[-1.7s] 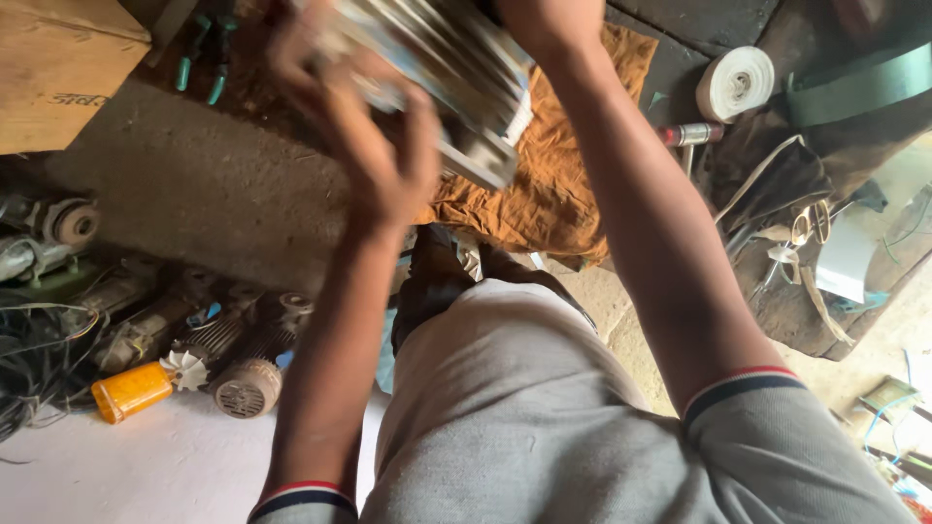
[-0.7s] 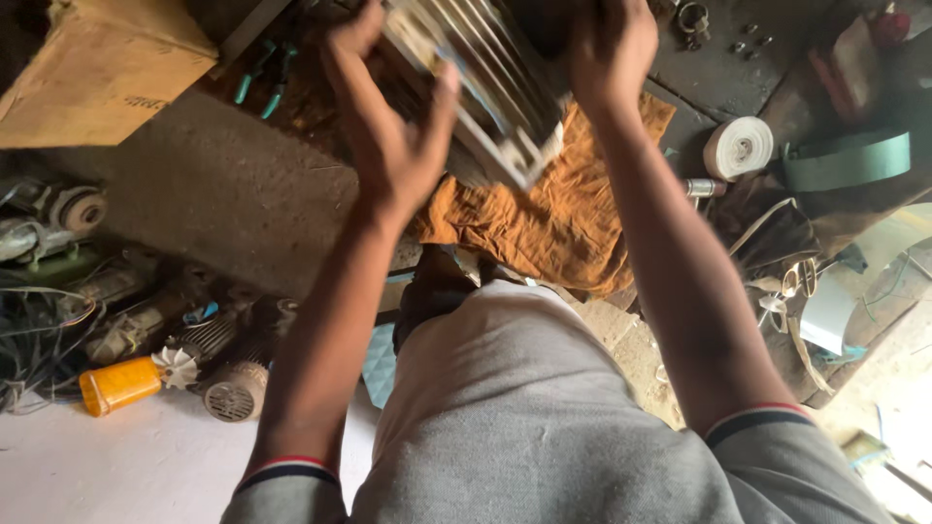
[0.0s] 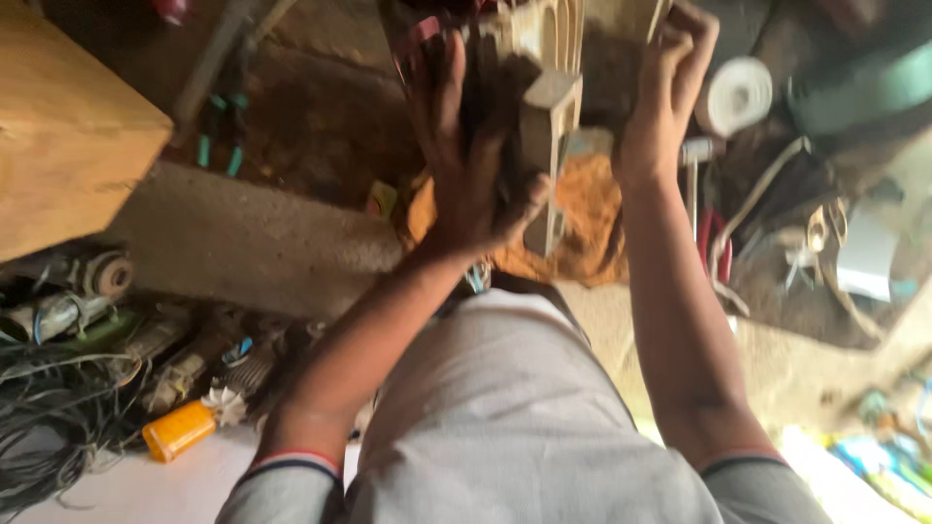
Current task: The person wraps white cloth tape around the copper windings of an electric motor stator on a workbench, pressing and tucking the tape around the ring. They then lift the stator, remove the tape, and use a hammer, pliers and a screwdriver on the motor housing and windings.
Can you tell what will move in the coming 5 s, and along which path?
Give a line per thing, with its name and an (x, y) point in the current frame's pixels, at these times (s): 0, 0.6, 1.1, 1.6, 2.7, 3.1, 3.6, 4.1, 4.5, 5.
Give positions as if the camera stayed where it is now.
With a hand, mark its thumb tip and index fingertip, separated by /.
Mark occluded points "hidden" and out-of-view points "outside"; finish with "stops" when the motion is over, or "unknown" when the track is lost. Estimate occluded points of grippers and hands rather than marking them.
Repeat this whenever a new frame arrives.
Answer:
electric motor stator with copper windings: (502, 95) (564, 176) (605, 187) (568, 170) (533, 182) (490, 204) (527, 225) (502, 199) (509, 193) (496, 199)
left hand: (542, 183)/(522, 97) (439, 238)/(424, 204) (514, 197)/(513, 139) (455, 180)/(453, 141) (467, 103)/(515, 74) (392, 185)/(405, 120) (457, 238)/(438, 201) (423, 205)/(408, 201) (449, 176)/(450, 171) (295, 97)/(261, 66)
right hand: (680, 41)/(660, 18) (754, 198)/(698, 159) (687, 268)/(671, 248) (665, 248)/(662, 233) (626, 258)/(636, 237) (617, 184)/(617, 152) (661, 258)/(658, 235) (772, 250)/(805, 241) (668, 253)/(683, 244) (683, 251)/(688, 241)

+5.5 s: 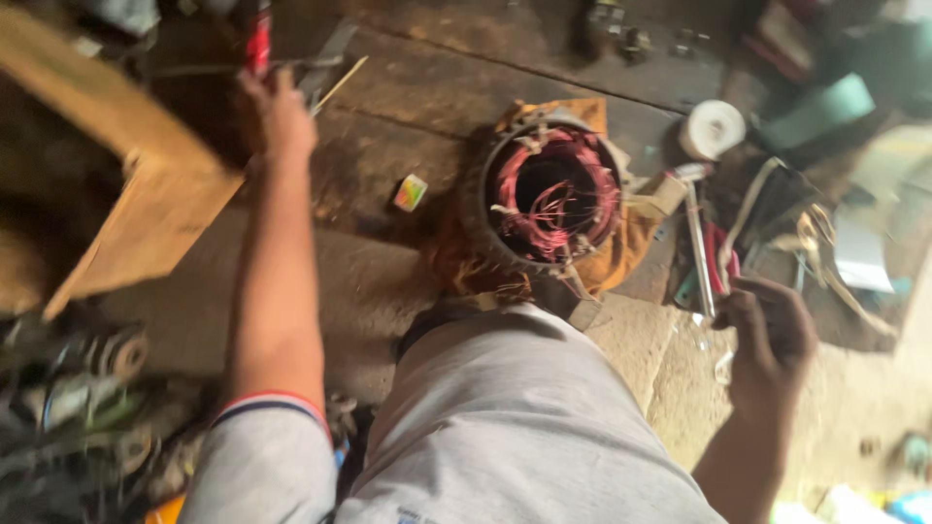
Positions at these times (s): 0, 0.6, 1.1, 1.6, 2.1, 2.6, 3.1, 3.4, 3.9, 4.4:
electric motor stator with copper windings: (550, 196) (550, 196) (550, 196) (550, 196) (551, 198) (555, 188) (556, 191) (544, 182) (550, 184) (575, 202)
red-handled screwdriver: (259, 36) (464, 248) (865, 363) (857, 353) (652, 266) (644, 232) (717, 252) (807, 274) (791, 288) (924, 280)
left hand: (292, 72)/(286, 40) (417, 315)/(442, 293) (602, 237)/(547, 222) (556, 165)/(546, 108) (523, 270)/(523, 242) (556, 276)/(529, 251) (564, 320)/(550, 290) (592, 238)/(592, 236) (612, 248)/(587, 245) (607, 191)/(600, 155)
right hand: (742, 296)/(739, 287) (604, 336)/(664, 332) (925, 420)/outside (836, 357)/(835, 319) (622, 270)/(611, 225) (634, 234)/(616, 232) (700, 257)/(689, 220) (758, 268)/(771, 257) (750, 290)/(763, 272) outside

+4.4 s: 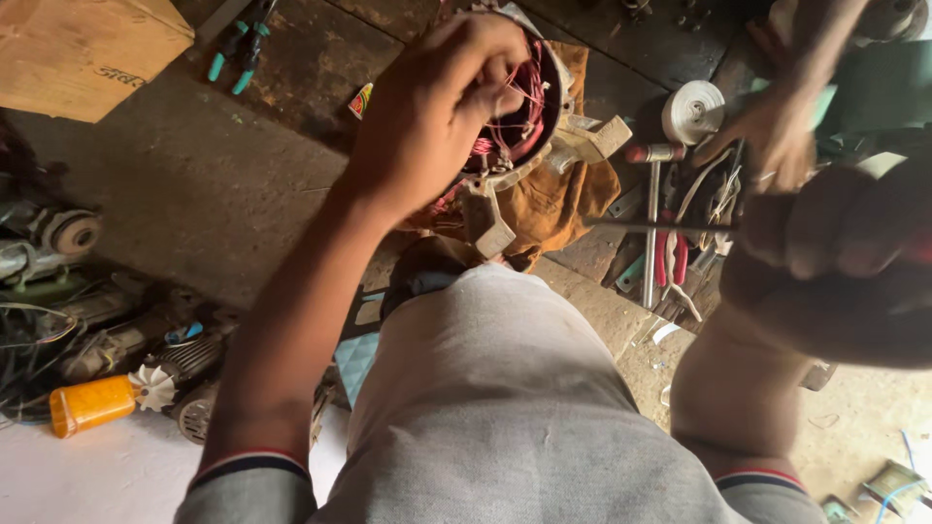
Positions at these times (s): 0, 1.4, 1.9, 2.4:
red-handled screwdriver: (815, 236) (648, 336) (728, 239) (696, 214)
left hand: (529, 97)/(517, 38) (514, 151)/(478, 137) stops
right hand: (897, 252)/(856, 196) (747, 393)/(709, 340) (698, 281)/(719, 250) (650, 218)/(705, 182)

